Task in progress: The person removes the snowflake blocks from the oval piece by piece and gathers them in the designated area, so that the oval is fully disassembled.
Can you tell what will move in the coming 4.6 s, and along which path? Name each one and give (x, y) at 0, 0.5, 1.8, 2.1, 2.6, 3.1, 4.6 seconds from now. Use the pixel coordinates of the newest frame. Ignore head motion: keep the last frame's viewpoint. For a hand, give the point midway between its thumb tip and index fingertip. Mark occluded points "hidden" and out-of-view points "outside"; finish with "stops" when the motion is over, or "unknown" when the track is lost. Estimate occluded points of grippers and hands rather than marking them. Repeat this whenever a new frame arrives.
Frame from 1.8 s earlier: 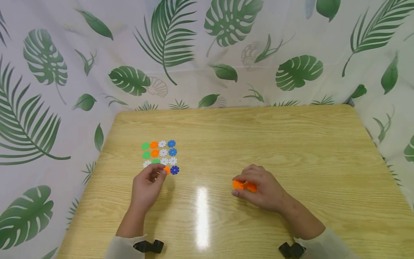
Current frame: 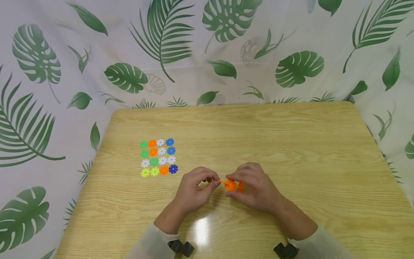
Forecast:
orange snowflake block: (222, 182) (212, 177) (175, 179) (174, 180) (174, 180) hidden (174, 180)
left hand: (225, 178) (213, 174) (183, 174) (180, 175) (178, 175) (187, 174) (225, 183)

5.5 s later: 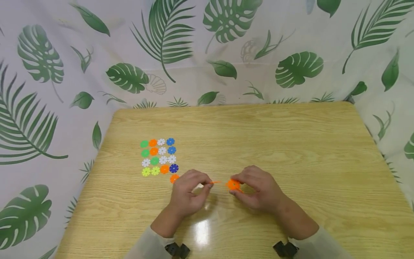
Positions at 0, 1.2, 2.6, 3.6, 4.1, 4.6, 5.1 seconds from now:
orange snowflake block: (234, 185) (243, 183) (240, 185) (231, 189) (227, 193) (223, 188) (205, 180)
orange snowflake block: hidden (251, 188) (248, 190) (239, 192) (236, 193) (232, 188) (242, 181)
right hand: (239, 180) (244, 181) (241, 184) (234, 185) (231, 187) (233, 186) (241, 180)

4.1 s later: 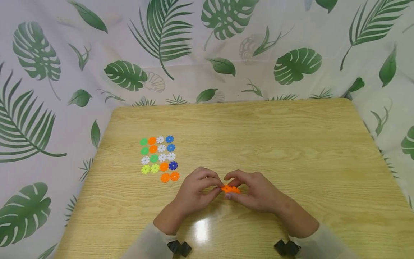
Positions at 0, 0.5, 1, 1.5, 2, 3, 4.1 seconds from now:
orange snowflake block: (226, 189) (222, 185) (204, 177) (194, 174) (169, 175) (147, 180) (146, 180)
orange snowflake block: (235, 190) (231, 185) (241, 178) (239, 177) (231, 175) hidden (155, 179)
left hand: (227, 183) (224, 181) (210, 176) (198, 173) (178, 173) (153, 174) (152, 174)
right hand: (230, 183) (232, 183) (240, 177) (239, 176) (231, 173) (182, 172) (168, 173)

